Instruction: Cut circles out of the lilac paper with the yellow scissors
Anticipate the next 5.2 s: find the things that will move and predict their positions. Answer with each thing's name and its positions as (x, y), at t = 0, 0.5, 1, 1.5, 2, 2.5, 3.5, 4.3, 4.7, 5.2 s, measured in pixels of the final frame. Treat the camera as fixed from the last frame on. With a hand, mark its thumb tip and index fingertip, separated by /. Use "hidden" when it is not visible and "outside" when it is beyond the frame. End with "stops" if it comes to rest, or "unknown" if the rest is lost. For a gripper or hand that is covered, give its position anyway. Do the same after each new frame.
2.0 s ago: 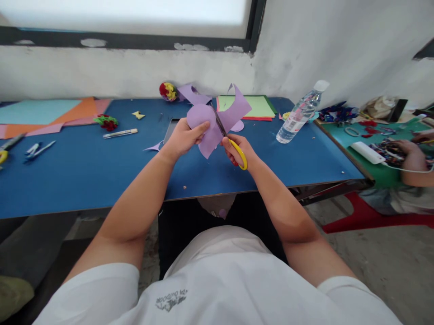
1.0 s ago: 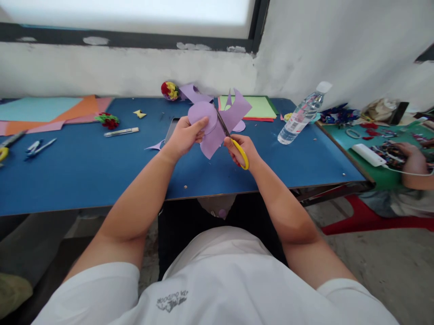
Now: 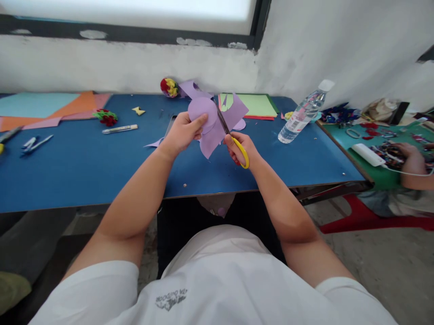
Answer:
yellow and red handled scissors: (231, 138) (231, 138) (232, 138) (232, 137) (232, 138) (232, 139) (232, 136) (237, 135) (236, 135) (240, 136)
lilac paper sheet with cutouts: (219, 127) (219, 127) (218, 127) (218, 128) (218, 132) (218, 134) (210, 144) (210, 144) (214, 150) (219, 154)
lilac paper circle: (203, 113) (202, 112) (202, 110) (202, 112) (205, 115) (205, 115) hidden (182, 111) (209, 133) (202, 134)
right hand: (220, 132)/(226, 146) (220, 133)/(227, 147) (216, 133)/(229, 147) (220, 131)/(227, 146) (220, 131)/(226, 146) (223, 132)/(229, 147) (219, 130)/(228, 145) (221, 127)/(230, 142) (219, 127)/(230, 142) (226, 135)/(240, 140)

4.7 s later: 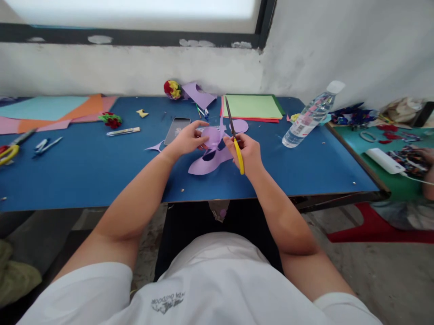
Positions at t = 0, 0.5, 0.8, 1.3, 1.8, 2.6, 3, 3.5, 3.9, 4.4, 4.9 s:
yellow and red handled scissors: (235, 141) (241, 141) (280, 134) (274, 152) (265, 138) stops
lilac paper circle: (210, 136) (203, 137) (207, 139) (208, 140) (210, 139) (206, 144) (203, 144) (203, 147) (202, 147) (204, 143) (208, 138)
left hand: (207, 141)/(209, 129) (201, 146)/(201, 136) (207, 149)/(207, 140) (213, 149)/(207, 136) (211, 149)/(208, 136) (210, 157)/(204, 134) (202, 156)/(201, 136) (200, 156)/(194, 141) (193, 157)/(192, 145) (205, 155)/(200, 151) (208, 146)/(206, 144)
right hand: (217, 133)/(230, 147) (227, 139)/(241, 144) (264, 130)/(276, 136) (272, 154)/(275, 155) (210, 144)/(206, 135) (212, 155)/(196, 137) (208, 155)/(192, 138) (208, 155)/(194, 141) (207, 156)/(194, 146) (208, 156)/(196, 139) (216, 141)/(213, 140)

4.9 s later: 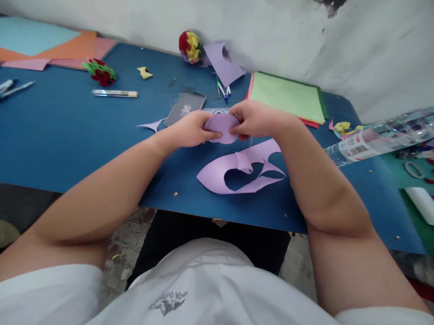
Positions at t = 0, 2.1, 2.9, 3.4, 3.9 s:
lilac paper sheet with cutouts: (239, 170) (236, 144) (223, 89) (218, 68) (218, 68)
lilac paper circle: (222, 127) hidden (263, 116) stops
left hand: (221, 139)/(219, 134) (229, 141)/(226, 128) unknown
right hand: (233, 134)/(230, 132) (233, 113)/(225, 118) (194, 196)/(195, 186) (197, 191)/(201, 186) unknown

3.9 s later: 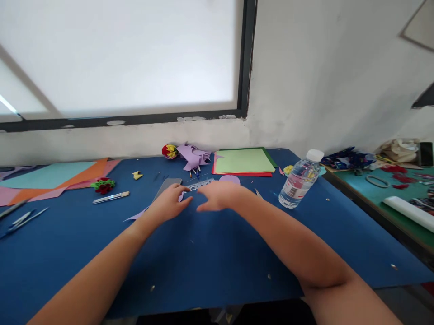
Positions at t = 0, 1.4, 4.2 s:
lilac paper circle: (230, 180) (220, 187) (224, 185)
lilac paper circle: (230, 181) (216, 190) (229, 185)
left hand: (192, 195)/(190, 191) (198, 211)/(199, 204) outside

